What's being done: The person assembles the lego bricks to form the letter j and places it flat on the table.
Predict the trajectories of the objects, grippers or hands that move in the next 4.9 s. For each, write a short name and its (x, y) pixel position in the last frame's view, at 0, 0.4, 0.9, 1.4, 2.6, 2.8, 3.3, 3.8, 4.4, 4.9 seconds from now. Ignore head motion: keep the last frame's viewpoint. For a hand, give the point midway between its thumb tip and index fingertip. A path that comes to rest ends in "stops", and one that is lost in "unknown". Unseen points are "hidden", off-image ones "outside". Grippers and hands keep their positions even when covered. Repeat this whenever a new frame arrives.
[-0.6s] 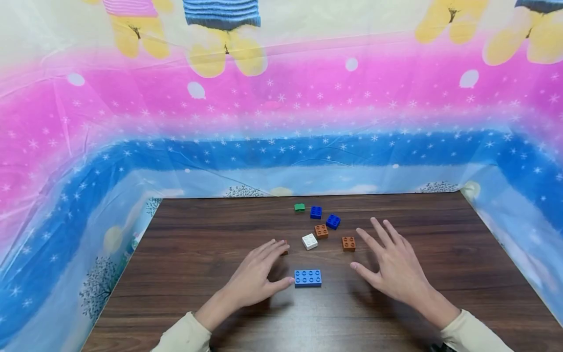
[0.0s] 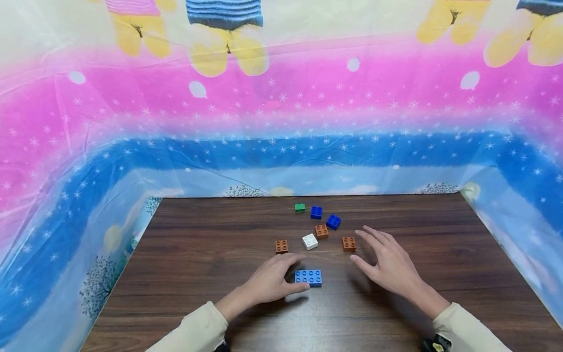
orange 2x2 lego brick: (348, 242) (348, 242) (348, 242) (349, 243) (347, 246) (346, 247) (338, 253) (329, 260) (325, 266) (324, 266)
right hand: (345, 240) (343, 241) (340, 239) (338, 240) (338, 242) (337, 243) (329, 248) (320, 257) (315, 261) (313, 262)

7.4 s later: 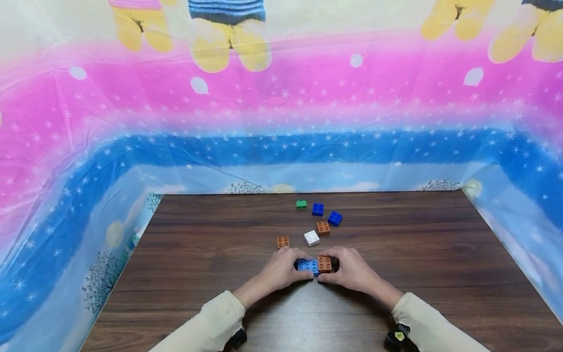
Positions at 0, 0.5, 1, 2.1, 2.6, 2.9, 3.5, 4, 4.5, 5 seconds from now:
orange 2x2 lego brick: (282, 242) (282, 242) (282, 242) (282, 242) (283, 244) (284, 243) (282, 243) (286, 246) (291, 253) (295, 261)
left hand: (307, 262) (307, 263) (303, 257) (283, 239) (282, 240) (281, 240) (281, 240) (286, 241) (290, 250) (294, 257)

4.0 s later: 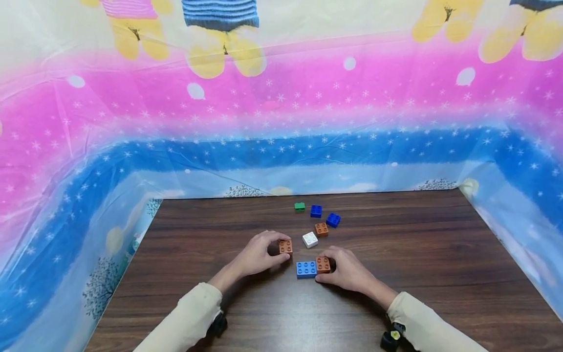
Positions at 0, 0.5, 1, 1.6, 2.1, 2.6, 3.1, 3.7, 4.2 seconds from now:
orange 2x2 lego brick: (285, 247) (289, 255) (294, 262) stops
left hand: (284, 243) (288, 252) (293, 258) (294, 260) stops

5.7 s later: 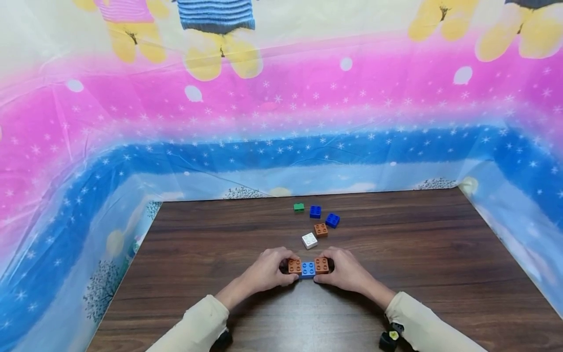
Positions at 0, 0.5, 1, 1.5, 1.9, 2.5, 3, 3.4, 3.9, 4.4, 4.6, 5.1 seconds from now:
left hand: (293, 264) (300, 262) (310, 263) stops
right hand: (309, 266) (308, 265) (320, 263) (330, 257) (331, 252) (331, 238) (332, 227) (331, 221) (327, 218) stops

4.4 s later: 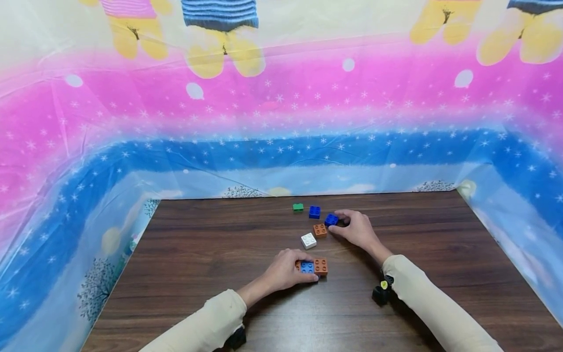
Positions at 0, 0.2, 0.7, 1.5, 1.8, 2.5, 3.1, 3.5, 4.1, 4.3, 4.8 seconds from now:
dark blue 2x2 lego brick: (332, 220) (331, 220) (332, 220) (337, 218) (336, 220) (331, 228) (327, 239) (325, 246) (321, 255) (320, 257) (321, 260)
right hand: (324, 218) (323, 218) (324, 219) (328, 217) (327, 219) (322, 226) (318, 237) (315, 243) (312, 252) (312, 254) (312, 257)

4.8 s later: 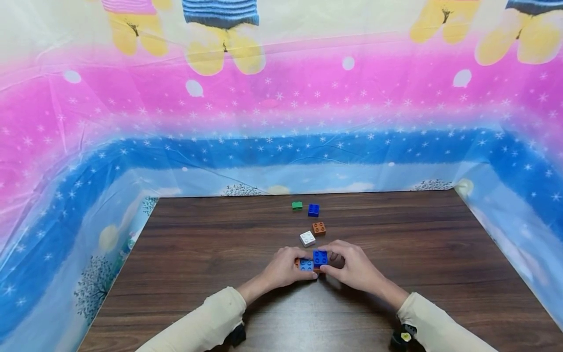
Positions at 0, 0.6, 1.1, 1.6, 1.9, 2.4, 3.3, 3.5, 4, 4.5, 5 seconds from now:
right hand: (311, 255) (311, 256) (311, 255) (312, 255) (312, 255) (311, 256) (311, 257) (311, 258) (314, 255) (323, 247) (322, 235)

